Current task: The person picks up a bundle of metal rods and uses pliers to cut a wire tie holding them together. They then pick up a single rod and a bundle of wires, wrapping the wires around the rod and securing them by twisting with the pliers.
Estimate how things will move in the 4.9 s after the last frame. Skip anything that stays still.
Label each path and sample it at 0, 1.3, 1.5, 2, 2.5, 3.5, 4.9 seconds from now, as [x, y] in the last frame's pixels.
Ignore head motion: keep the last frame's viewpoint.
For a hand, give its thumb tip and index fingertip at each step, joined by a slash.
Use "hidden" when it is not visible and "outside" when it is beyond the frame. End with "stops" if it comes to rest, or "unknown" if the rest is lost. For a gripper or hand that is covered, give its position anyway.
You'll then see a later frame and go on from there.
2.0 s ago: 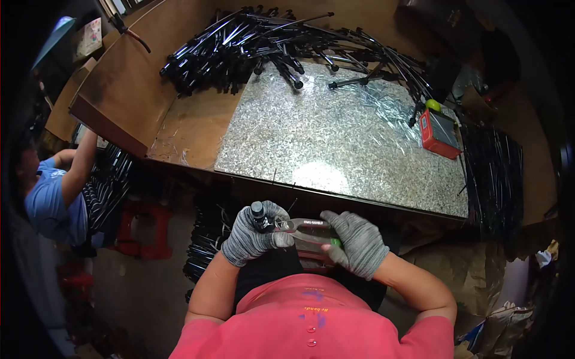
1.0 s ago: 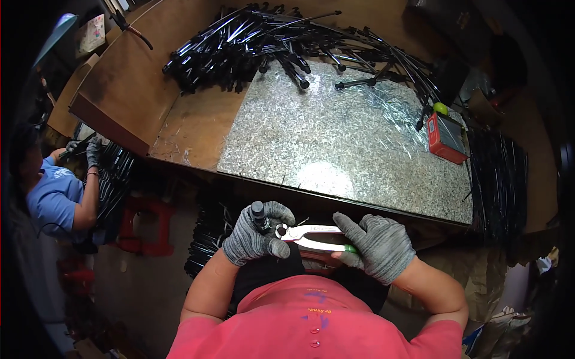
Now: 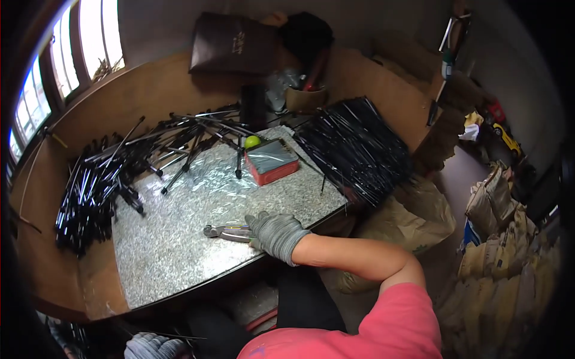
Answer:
green-handled pliers: [238, 233] [252, 223] stops
assembled black umbrella frame: [166, 346] [87, 311] stops
bundle of black metal ribs: hidden hidden [372, 131] [280, 130] [136, 242] [163, 268] [178, 259]
left hand: [174, 349]/[174, 352] [129, 337]/[121, 323] [153, 330]/[145, 314] [178, 286]/[140, 233] [120, 226]/[118, 207] [141, 265]/[133, 254] [126, 248]/[158, 234]
right hand: [250, 240]/[251, 216] [364, 129]/[364, 124] [375, 134]/[373, 130] [274, 140]/[270, 135] [182, 269]/[170, 255] [219, 272]/[221, 276] [252, 301]/[249, 302]

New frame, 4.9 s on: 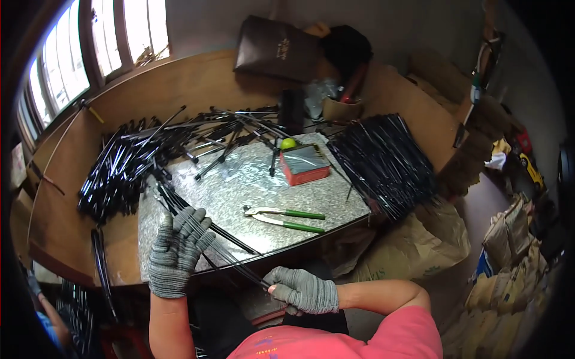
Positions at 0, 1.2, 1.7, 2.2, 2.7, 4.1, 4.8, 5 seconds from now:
bundle of black metal ribs: [211, 235] [205, 237] [169, 218] [171, 219] [181, 228] [179, 217] [217, 225] [226, 241]
left hand: [164, 216]/[196, 211] [164, 216]/[188, 209] [120, 170]/[135, 154] [142, 199]/[153, 178] [143, 190]/[159, 173] [194, 230]/[199, 201] [214, 206]/[218, 199] [236, 235]/[238, 228]
right hand: [271, 286]/[268, 288] [287, 296]/[274, 296] [296, 288]/[292, 291] [290, 281]/[281, 283] [307, 235]/[304, 240] [247, 265]/[242, 272] [268, 297]/[267, 287] [273, 268]/[274, 259]

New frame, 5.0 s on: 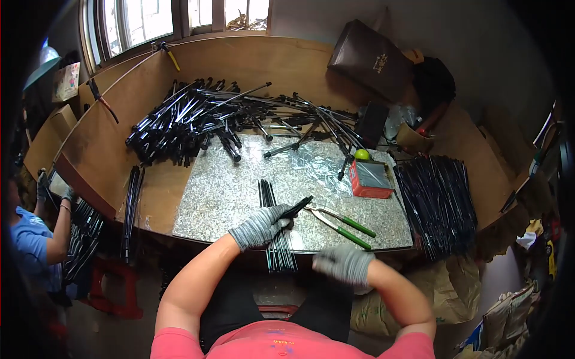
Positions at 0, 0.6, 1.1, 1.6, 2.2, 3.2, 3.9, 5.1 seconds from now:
bundle of black metal ribs: [277, 224] [275, 224] [277, 222] [276, 219] [272, 222] [276, 214] [272, 214] [280, 212]
left hand: [289, 222]/[292, 216] [267, 216]/[267, 210] [274, 213]/[274, 204] [268, 220]/[266, 207] [260, 233]/[259, 218] [279, 207]/[274, 201] [277, 209]/[276, 198] [278, 201]/[282, 196]
right hand: [315, 266]/[316, 258] [275, 204]/[276, 197] [275, 202]/[280, 198] [281, 226]/[282, 208] [293, 244]/[289, 215] [279, 202]/[282, 196] [275, 201]/[272, 194] [382, 171]/[383, 170]

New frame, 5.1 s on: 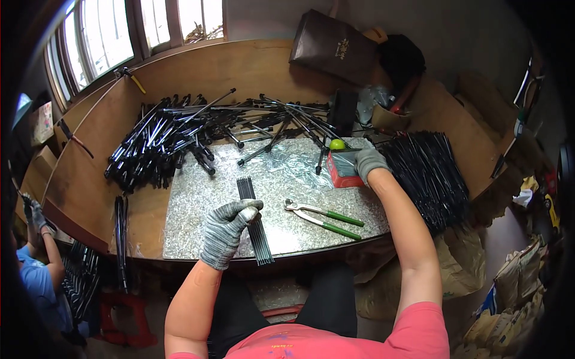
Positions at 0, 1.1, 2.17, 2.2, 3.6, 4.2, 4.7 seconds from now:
bundle of black metal ribs: [255, 221] [249, 223] [251, 223] [251, 223] [253, 233] [246, 269] [246, 275]
thin silver tie wire: hidden [271, 202] [270, 204] [270, 204] [250, 263] [249, 327] [242, 331]
left hand: [251, 211]/[255, 204] [254, 210]/[257, 201] [257, 214]/[261, 204] [258, 214]/[261, 204] [271, 279]/[258, 233] [270, 324]/[256, 293] [261, 328]/[252, 299]
right hand: [356, 158]/[356, 156] [293, 205]/[283, 197] stops

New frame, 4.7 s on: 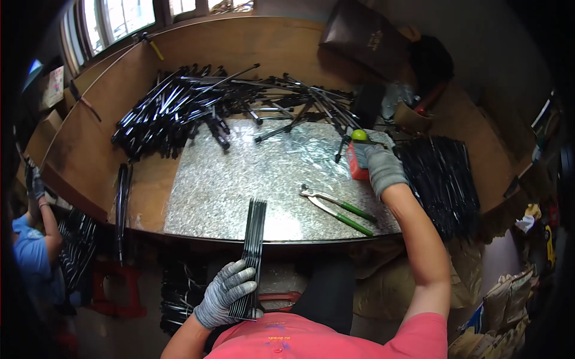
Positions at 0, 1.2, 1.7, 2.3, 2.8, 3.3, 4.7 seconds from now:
bundle of black metal ribs: [252, 258] [244, 276] [244, 278] [243, 281] [243, 282] [239, 282] [287, 249]
thin silver tie wire: [241, 318] [229, 337] [229, 340] [228, 340] [232, 341] [227, 342] [290, 287]
left hand: [260, 315]/[256, 285] [254, 336]/[245, 301] [251, 340]/[247, 305] [251, 341]/[246, 305] [253, 343]/[248, 306] [251, 335]/[244, 298] [262, 143]/[258, 138]
right hand: [366, 158]/[362, 155] [297, 233]/[284, 220] [290, 229]/[278, 219] [282, 230]/[276, 222] [277, 228]/[273, 221] [263, 246]/[254, 221] [279, 251]/[277, 251]

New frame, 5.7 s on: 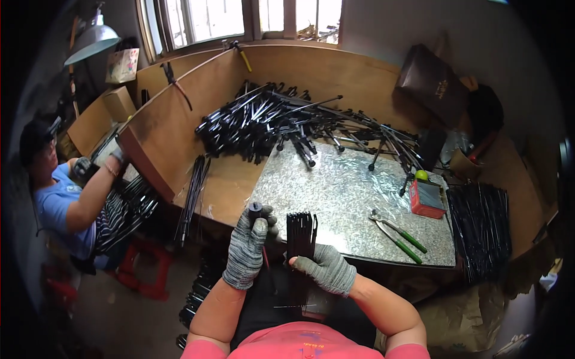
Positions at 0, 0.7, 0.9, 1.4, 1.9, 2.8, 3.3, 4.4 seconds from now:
bundle of black metal ribs: [300, 256] [290, 266] [289, 265] [289, 269] [290, 268] [282, 264] [278, 260] [282, 254]
black umbrella shaft rod: [260, 233] [260, 246] [263, 245] [272, 255] [272, 257] [274, 254] [270, 245] [285, 238]
thin silver tie wire: [282, 241] [274, 229] [270, 228] [273, 233] [270, 235] [263, 234] [255, 229] hidden
left hand: [262, 219]/[265, 203] [260, 229]/[266, 212] [261, 226]/[263, 206] [270, 236]/[270, 213] [269, 239]/[272, 219] [266, 244]/[267, 219] [254, 234]/[263, 217] [269, 232]/[259, 211]
right hand: [294, 261]/[289, 260] [284, 271]/[279, 269] [283, 271]/[280, 271] [286, 275]/[280, 268] [285, 275]/[280, 268] [275, 270]/[282, 265] [275, 263]/[276, 262] [276, 258]/[278, 249]

